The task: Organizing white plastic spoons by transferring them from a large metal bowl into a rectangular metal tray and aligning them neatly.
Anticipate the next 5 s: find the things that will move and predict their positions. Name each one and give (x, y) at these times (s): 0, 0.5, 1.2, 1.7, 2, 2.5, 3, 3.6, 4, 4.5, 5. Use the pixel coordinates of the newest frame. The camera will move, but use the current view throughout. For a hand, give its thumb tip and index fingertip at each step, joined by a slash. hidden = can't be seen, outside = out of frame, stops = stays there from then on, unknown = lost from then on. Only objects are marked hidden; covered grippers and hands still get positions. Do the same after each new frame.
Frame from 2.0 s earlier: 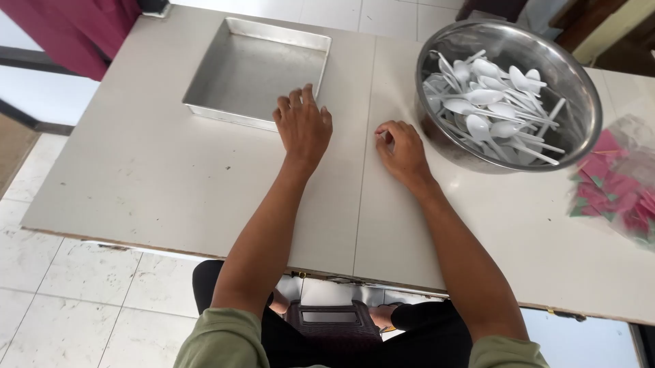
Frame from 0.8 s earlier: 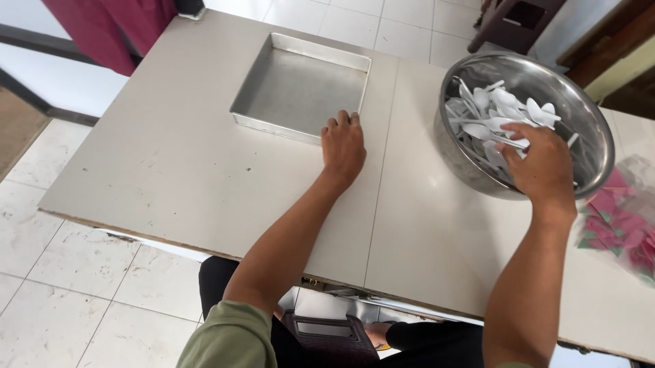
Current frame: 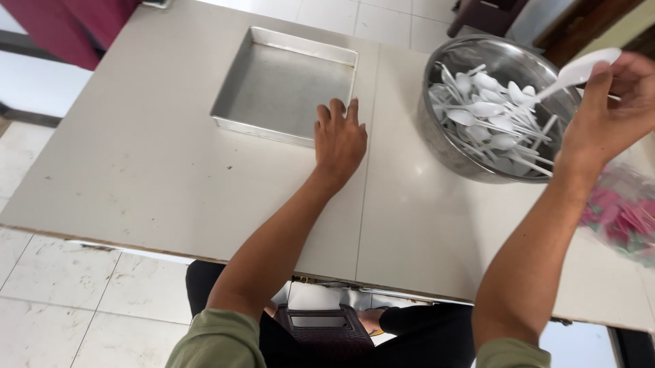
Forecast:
white plastic spoon: (571, 76) (400, 118) (356, 115) (359, 116) (343, 109) (329, 108) (331, 121) (343, 127) stops
white plastic spoon: hidden (474, 109) (474, 109) (474, 109) (474, 109) (474, 109) (474, 109) (474, 109) (474, 109) (460, 104) (485, 89)
left hand: (351, 126)/(351, 99) (402, 137)/(405, 128) (329, 106)/(327, 112) (344, 109)/(343, 116) (345, 117)/(339, 113) (325, 117)/(328, 110) (328, 127)/(326, 118) (336, 139)/(335, 132) (327, 118)/(326, 115) (325, 111)/(325, 114) (326, 111)/(327, 114)
right hand: (606, 65)/(613, 64) (414, 96)/(416, 85) (379, 130)/(375, 124) (381, 126)/(378, 127) (337, 150)/(343, 130) (341, 157)/(346, 159) (338, 163)/(339, 162) (337, 164)/(340, 160) (372, 136)/(365, 127) (473, 122)/(468, 110) (490, 100)/(488, 99)

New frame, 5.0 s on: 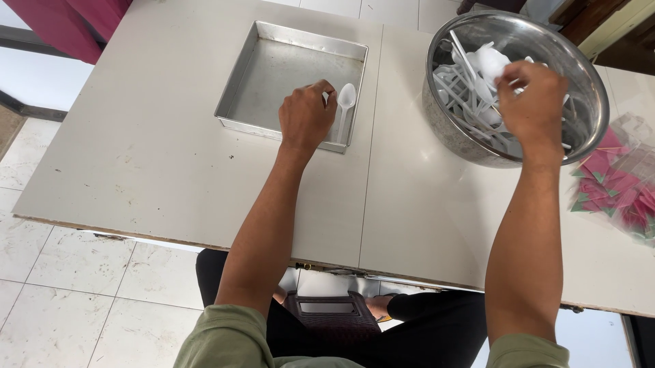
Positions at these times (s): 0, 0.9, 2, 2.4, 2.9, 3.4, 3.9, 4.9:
white plastic spoon: (493, 67) (357, 92) (342, 91) (344, 107) stops
left hand: (329, 96)/(329, 99) (354, 99)/(357, 89) (340, 95)/(341, 80) (342, 109)/(335, 92) (346, 111)/(335, 93) (339, 116)/(337, 91) (342, 116)/(342, 103) (337, 113)/(338, 101)
right hand: (498, 79)/(497, 78) (357, 107)/(373, 103) (351, 126)/(353, 113) stops

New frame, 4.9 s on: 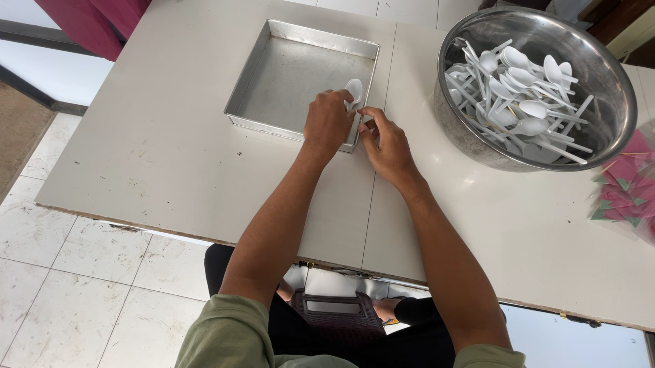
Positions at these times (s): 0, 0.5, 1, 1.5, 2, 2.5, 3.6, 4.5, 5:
white plastic spoon: hidden hidden hidden (515, 86) (511, 43) (373, 76) (392, 77) (355, 67) (355, 100)
left hand: (347, 111)/(348, 98) (353, 111)/(352, 93) (354, 106)/(352, 91) (357, 102)/(356, 90) (356, 100)/(359, 91) (361, 80)/(352, 62) (375, 99)/(383, 84) (354, 90)/(359, 74) (357, 116)/(360, 108)
right hand: (361, 126)/(358, 112) (361, 126)/(360, 110) (489, 68)/(486, 69) (498, 102)/(504, 95) (524, 66)/(521, 67) (399, 88)/(399, 80) (385, 113)/(382, 97) (392, 108)/(378, 112) (386, 113)/(374, 117)

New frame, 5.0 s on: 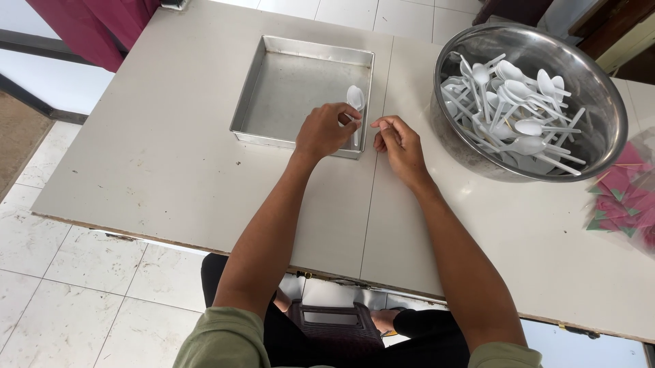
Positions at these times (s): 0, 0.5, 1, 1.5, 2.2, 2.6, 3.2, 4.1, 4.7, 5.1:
left hand: (355, 126)/(359, 118) (351, 131)/(355, 122) (356, 138)/(359, 120) (356, 129)/(352, 108) (354, 125)/(355, 102) (354, 124)/(356, 108) stops
right hand: (384, 124)/(372, 127) (382, 130)/(371, 134) (380, 130)/(370, 136) (379, 131)/(369, 137) (378, 132)/(369, 139) (375, 134)/(369, 141) (360, 146)/(366, 154) (357, 147)/(363, 154) (359, 145)/(368, 154) (438, 90)/(434, 106)

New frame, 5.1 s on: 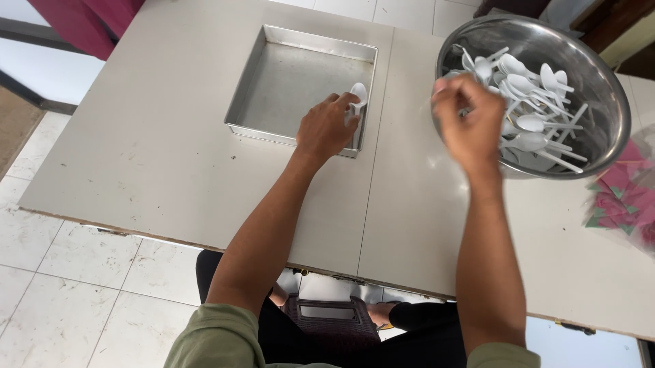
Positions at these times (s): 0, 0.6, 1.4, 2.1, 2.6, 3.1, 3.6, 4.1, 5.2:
white plastic spoon: hidden (492, 102) (373, 78) (356, 94) (359, 110) (358, 108) (358, 108) (361, 106) (338, 102)
left hand: (355, 118)/(356, 101) (355, 117)/(357, 104) (356, 95)/(363, 95) (356, 106)/(352, 94) (359, 120)/(353, 106) (358, 118)/(356, 105) (359, 118)/(344, 105) (360, 120)/(351, 95) (333, 118)/(330, 95)
right hand: (440, 84)/(436, 101) (486, 112)/(491, 113) (385, 121)/(379, 123) (390, 125)/(376, 132) (387, 130)/(373, 136) (387, 130)/(373, 136) (387, 131)/(373, 137) (384, 132)/(371, 140) (382, 135)/(372, 142)

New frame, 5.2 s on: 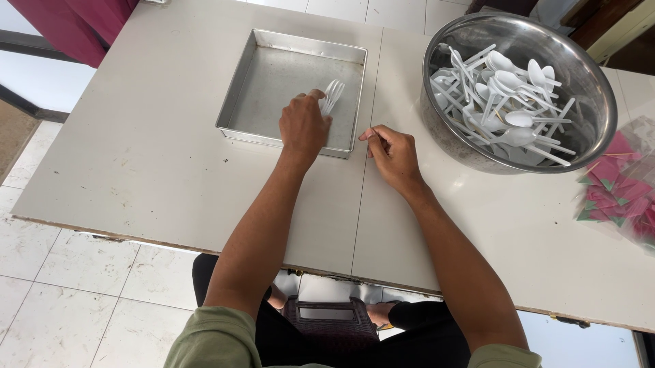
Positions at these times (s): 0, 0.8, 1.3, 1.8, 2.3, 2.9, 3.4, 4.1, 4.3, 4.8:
white plastic spoon: (329, 103) (349, 109) stops
white plastic spoon: hidden hidden hidden hidden hidden hidden hidden (479, 85) (488, 83) (363, 88)
left hand: (324, 119)/(320, 97) (345, 125)/(342, 112) (343, 122)/(342, 101) (345, 125)/(343, 102) (345, 125)/(342, 104) (345, 124)/(343, 103) (348, 126)/(343, 101) (348, 124)/(346, 102) (347, 118)/(346, 102) (343, 116)/(342, 101)
right hand: (372, 134)/(362, 142) (371, 135)/(362, 143) (370, 135)/(362, 142) (370, 135)/(361, 143) (366, 138)/(360, 148) (368, 136)/(362, 145) (465, 90)/(451, 91) (492, 120)/(492, 110) (510, 106)/(505, 105) (389, 122)/(383, 117)

